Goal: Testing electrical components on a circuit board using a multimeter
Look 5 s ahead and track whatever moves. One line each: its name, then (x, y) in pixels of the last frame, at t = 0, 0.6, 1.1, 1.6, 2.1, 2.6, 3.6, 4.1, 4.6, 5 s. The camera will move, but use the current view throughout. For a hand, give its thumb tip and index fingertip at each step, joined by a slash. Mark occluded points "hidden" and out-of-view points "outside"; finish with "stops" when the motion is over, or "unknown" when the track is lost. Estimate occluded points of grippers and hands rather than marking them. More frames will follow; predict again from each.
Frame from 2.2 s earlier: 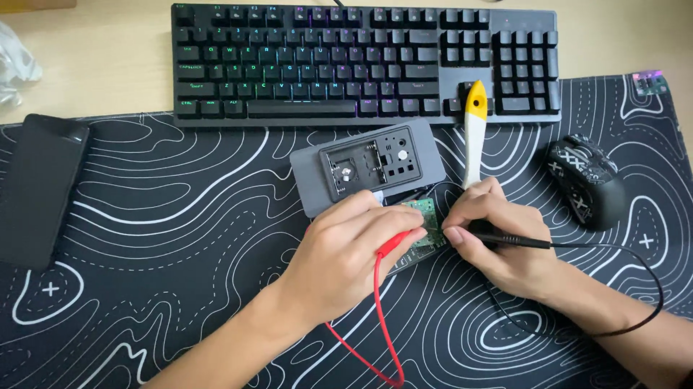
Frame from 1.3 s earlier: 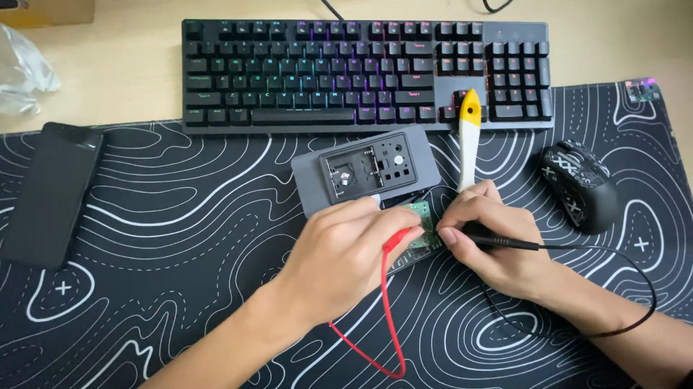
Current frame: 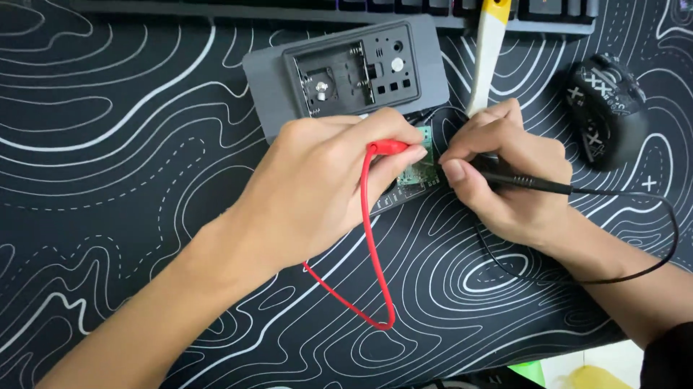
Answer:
red multimeter probe: (391, 147) (394, 147) (401, 153) (403, 143) (404, 140) (400, 136) (401, 136) (398, 133) (400, 134) (386, 151)
black multimeter probe: (510, 179) (510, 177) (513, 178) (509, 168) (516, 152) (510, 151) (506, 153) (508, 146) (514, 154) (511, 161)
left hand: (419, 158)/(409, 144) (420, 155)/(406, 144) (426, 151)/(411, 152) (427, 149)/(407, 146) (418, 137)/(403, 143) (428, 137)/(410, 139) (429, 143)/(406, 142) (426, 139)/(412, 135) (425, 140)/(403, 143) (418, 156)/(408, 144)
right hand: (448, 163)/(450, 162) (449, 161)/(453, 161) (450, 160)/(451, 161) (444, 153)/(448, 150) (455, 137)/(453, 147) (441, 141)/(443, 145) (443, 140)/(444, 147) (443, 139)/(441, 141) (453, 139)/(450, 144) (459, 146)/(451, 143)

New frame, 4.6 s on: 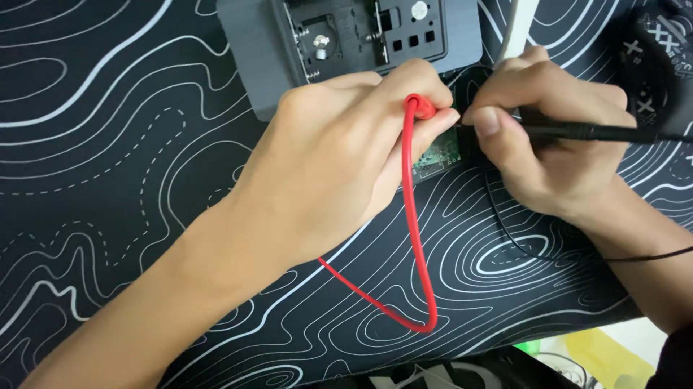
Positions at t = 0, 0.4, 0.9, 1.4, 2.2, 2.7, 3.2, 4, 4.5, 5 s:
red multimeter probe: (422, 107) (405, 130) (396, 141) (395, 141) (393, 144) stops
black multimeter probe: (561, 131) (554, 137) (559, 128) (546, 130) (545, 154) (545, 160) (546, 157) (544, 160) (544, 160) (550, 161)
left hand: (453, 115)/(426, 119) (445, 136)/(434, 122) (435, 143)/(435, 127) (435, 142)/(432, 126) (435, 142)/(433, 127) (433, 140)/(433, 128) (432, 142)/(434, 126) (434, 139)/(439, 125) stops
right hand: (486, 110)/(479, 115) (491, 119)/(480, 113) (501, 114)/(477, 107) (493, 119)/(487, 99) (494, 135)/(485, 126) (488, 143)/(483, 131) (491, 141)/(482, 130) (491, 143)/(480, 130) (494, 141)/(472, 133) (494, 145)/(468, 144)

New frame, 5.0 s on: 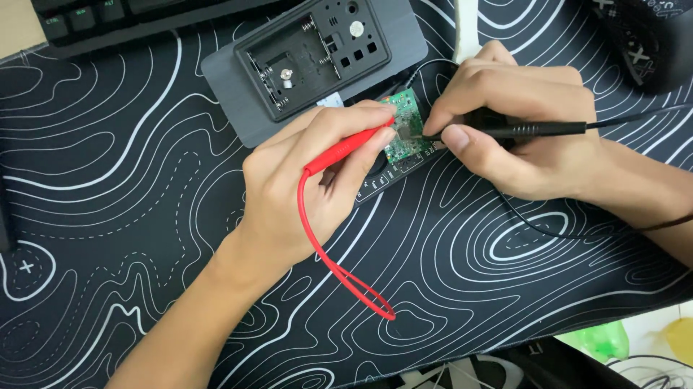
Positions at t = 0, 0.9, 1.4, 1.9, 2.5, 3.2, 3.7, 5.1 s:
black multimeter probe: (507, 131) (514, 112) (507, 119) (505, 122) (510, 127) (505, 116) (504, 120) (516, 133)
right hand: (445, 127)/(432, 131) (449, 100)/(437, 106) (446, 107)/(433, 112) (443, 111)/(431, 113) (443, 117)/(433, 120) (445, 104)/(435, 106) (445, 107)/(434, 110) (461, 118)/(448, 105)

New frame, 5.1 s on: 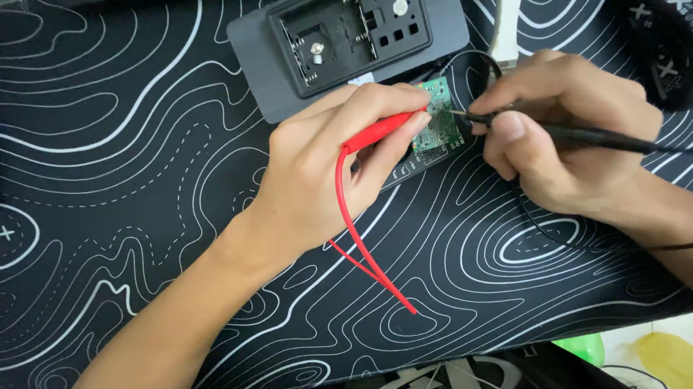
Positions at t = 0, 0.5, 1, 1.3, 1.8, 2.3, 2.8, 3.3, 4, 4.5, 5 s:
red multimeter probe: (381, 130) (381, 130) (381, 132) (379, 132) (366, 124) (365, 116) (367, 125) (376, 128) (355, 123) (370, 120) (380, 134)
black multimeter probe: (558, 132) (546, 131) (559, 132) (547, 139) (543, 139) (542, 138) (544, 138) (544, 136) (544, 136) (546, 136) (569, 128)
left hand: (418, 117)/(422, 106) (420, 118)/(423, 105) (420, 116)/(420, 107) (420, 115)/(421, 105) (416, 108)/(417, 100) (411, 109)/(408, 97) (413, 115)/(414, 97) (415, 113)/(414, 101) (416, 98)/(419, 88) (420, 102)/(420, 91) (420, 119)/(414, 106)
right hand: (504, 111)/(486, 98) (489, 112)/(470, 104) (502, 109)/(484, 92) (484, 118)/(469, 107) (481, 122)/(462, 110) (482, 121)/(465, 110) (483, 121)/(465, 106) (485, 118)/(465, 106) (482, 115)/(465, 107) (483, 117)/(466, 107) (510, 107)/(493, 91)

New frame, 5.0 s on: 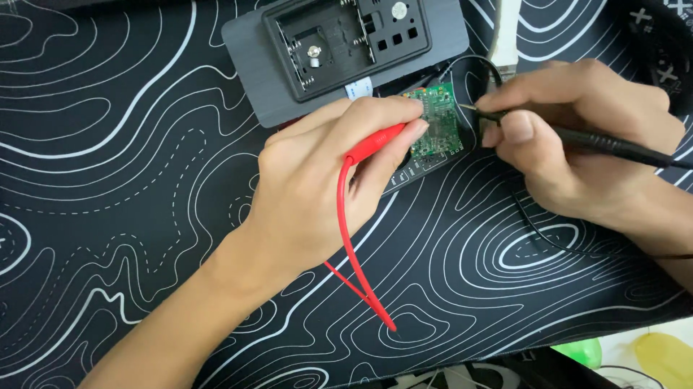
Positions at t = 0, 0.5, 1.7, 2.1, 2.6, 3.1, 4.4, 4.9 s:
red multimeter probe: (379, 140) (404, 141) (384, 197) (391, 196) (390, 189) (395, 185) (391, 183) (383, 189)
black multimeter probe: (570, 135) (543, 133) (544, 116) (560, 106) (545, 104) (545, 105) (538, 102) (545, 101)
left hand: (420, 125)/(413, 113) (443, 130)/(435, 116) (429, 166)/(422, 140) (429, 169)/(429, 156) (435, 166)/(439, 148) (432, 159)/(436, 142) (430, 155)/(437, 131) (421, 143)/(408, 137)
right hand: (510, 113)/(493, 96) (482, 115)/(465, 101) (481, 104)/(505, 99) (481, 101)/(486, 98) (480, 99)/(481, 95) (481, 100)/(482, 100) (476, 98)/(480, 90) (478, 112)/(487, 89)

